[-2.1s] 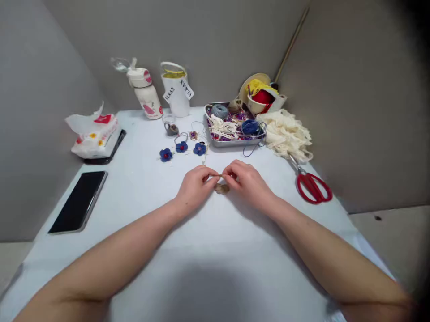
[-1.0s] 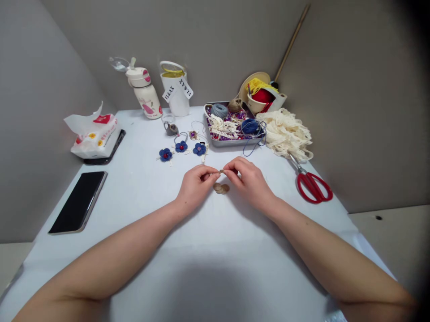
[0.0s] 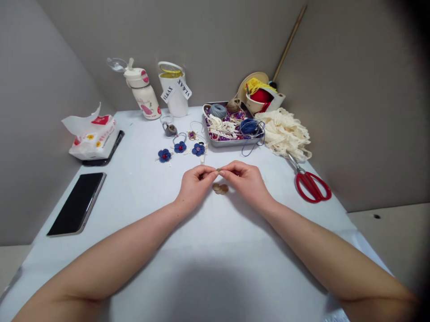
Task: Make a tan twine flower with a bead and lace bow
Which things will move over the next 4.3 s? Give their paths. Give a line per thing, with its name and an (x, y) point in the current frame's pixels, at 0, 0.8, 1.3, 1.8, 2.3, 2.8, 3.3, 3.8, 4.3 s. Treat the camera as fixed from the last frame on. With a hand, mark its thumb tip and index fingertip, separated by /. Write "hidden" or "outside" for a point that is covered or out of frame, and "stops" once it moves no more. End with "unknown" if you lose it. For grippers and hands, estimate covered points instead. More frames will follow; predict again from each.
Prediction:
tan twine strand with coiled end: (219, 170) (230, 178) (218, 216) (230, 204) (219, 170) (222, 168) (220, 172) (220, 181) (220, 167)
left hand: (219, 172)/(217, 175) (220, 180)/(219, 176) (170, 85)/(181, 91) (168, 213)/(183, 177) (222, 159)/(227, 174) (223, 170)/(222, 173) (218, 175)/(219, 177) (217, 183)/(219, 186) (221, 169)/(220, 172)
right hand: (221, 172)/(220, 174) (250, 173)/(246, 175) (254, 216)/(246, 211) (238, 189)/(236, 190) (223, 171)/(224, 174) (224, 169)/(226, 171) (222, 173)/(225, 176) (225, 182)/(224, 186) (223, 169)/(223, 169)

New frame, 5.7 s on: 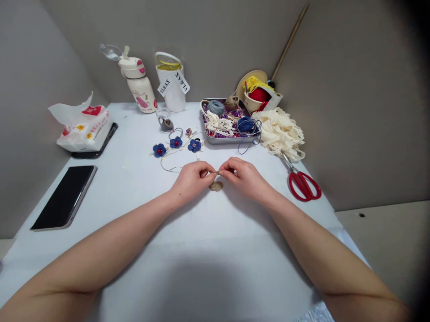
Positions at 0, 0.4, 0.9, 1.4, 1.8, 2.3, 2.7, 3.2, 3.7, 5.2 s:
tan twine strand with coiled end: (218, 173) (216, 164) (218, 166) (218, 175) (217, 165) (216, 164) (219, 166) (219, 176) (215, 162) (217, 164)
left hand: (215, 175)/(215, 177) (216, 166)/(214, 169) (217, 169)/(215, 172) (215, 178)/(216, 180) (216, 168)/(214, 171) (218, 167)/(215, 170) (217, 170)/(215, 172) (216, 178)/(217, 180) (216, 164)/(213, 167) (216, 168)/(214, 170)
right hand: (222, 171)/(220, 175) (218, 166)/(219, 168) (220, 166)/(221, 170) (224, 176)/(222, 179) (222, 168)/(220, 167) (217, 166)/(219, 168) (221, 166)/(221, 170) (225, 176)/(223, 180) (220, 166)/(219, 165) (222, 168)/(219, 166)

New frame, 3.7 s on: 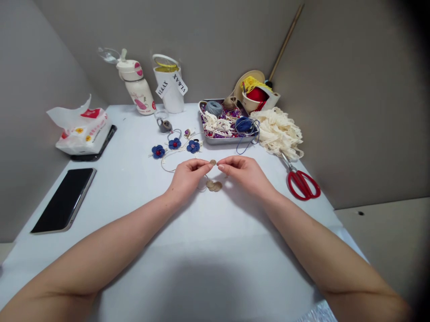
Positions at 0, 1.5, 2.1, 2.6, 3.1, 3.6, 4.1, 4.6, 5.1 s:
tan twine strand with coiled end: (213, 163) (215, 164) (218, 166) (218, 172) (215, 164) (218, 166) (218, 173) (218, 176) (216, 166)
left hand: (214, 165)/(212, 168) (215, 168)/(212, 170) (216, 172)/(215, 174) (213, 175)/(214, 177) (213, 167)/(212, 171) (216, 170)/(215, 173) (213, 177)/(215, 179) (214, 178)/(215, 181) (216, 168)/(215, 172)
right hand: (219, 166)/(217, 166) (220, 168)/(218, 167) (220, 166)/(219, 169) (221, 171)/(220, 175) (218, 170)/(217, 168) (218, 167)/(218, 170) (222, 173)/(221, 177) (223, 176)/(219, 178) (217, 168)/(219, 171)

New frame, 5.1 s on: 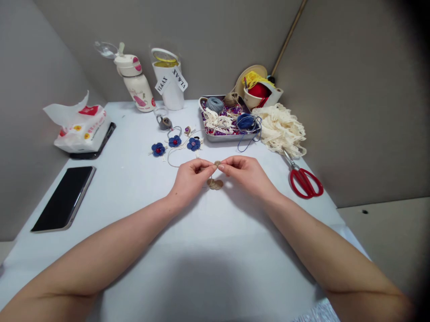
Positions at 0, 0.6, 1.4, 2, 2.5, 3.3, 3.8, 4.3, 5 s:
tan twine strand with coiled end: (218, 164) (219, 170) (216, 163) (219, 167) (220, 178) (218, 163) (221, 168) (221, 178) (217, 161)
left hand: (217, 167)/(216, 170) (214, 175)/(215, 176) (218, 165)/(215, 169) (218, 172)/(216, 174) (214, 180)/(216, 184) (218, 166)/(215, 169) (219, 175)/(218, 178) (216, 181)/(219, 184) (217, 165)/(215, 167)
right hand: (218, 166)/(220, 169) (222, 171)/(223, 176) (218, 167)/(219, 167) (220, 168)/(223, 173) (226, 178)/(224, 182) (217, 166)/(220, 169) (221, 170)/(224, 175) (226, 180)/(226, 183) (217, 166)/(219, 166)

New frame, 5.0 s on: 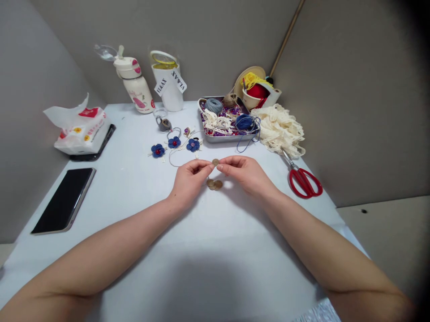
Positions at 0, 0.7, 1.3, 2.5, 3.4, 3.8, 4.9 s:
tan twine strand with coiled end: (216, 162) (220, 165) (220, 177) (220, 163) (219, 171) (213, 160) (220, 166)
left hand: (216, 166)/(214, 167) (219, 171)/(217, 174) (215, 181)/(218, 183) (219, 169)/(217, 172) (218, 176)/(218, 178) (214, 163)/(213, 165) (217, 171)/(216, 174)
right hand: (216, 167)/(218, 167) (219, 165)/(223, 170) (223, 180)/(223, 181) (219, 164)/(223, 168) (222, 175)/(221, 174) (217, 165)/(216, 163) (220, 167)/(222, 170)

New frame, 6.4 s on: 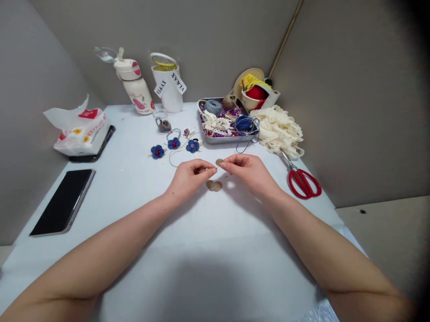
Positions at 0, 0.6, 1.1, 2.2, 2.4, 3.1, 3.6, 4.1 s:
tan twine strand with coiled end: (219, 162) (220, 171) (214, 162) (219, 163) (219, 166) (218, 170) (213, 161) (219, 162)
right hand: (220, 163)/(223, 168) (220, 172)/(222, 176) (220, 168)/(219, 165) (218, 165)/(223, 169) (218, 168)/(223, 173) (221, 174)/(221, 174) (214, 167)/(214, 165) (219, 164)/(222, 168)

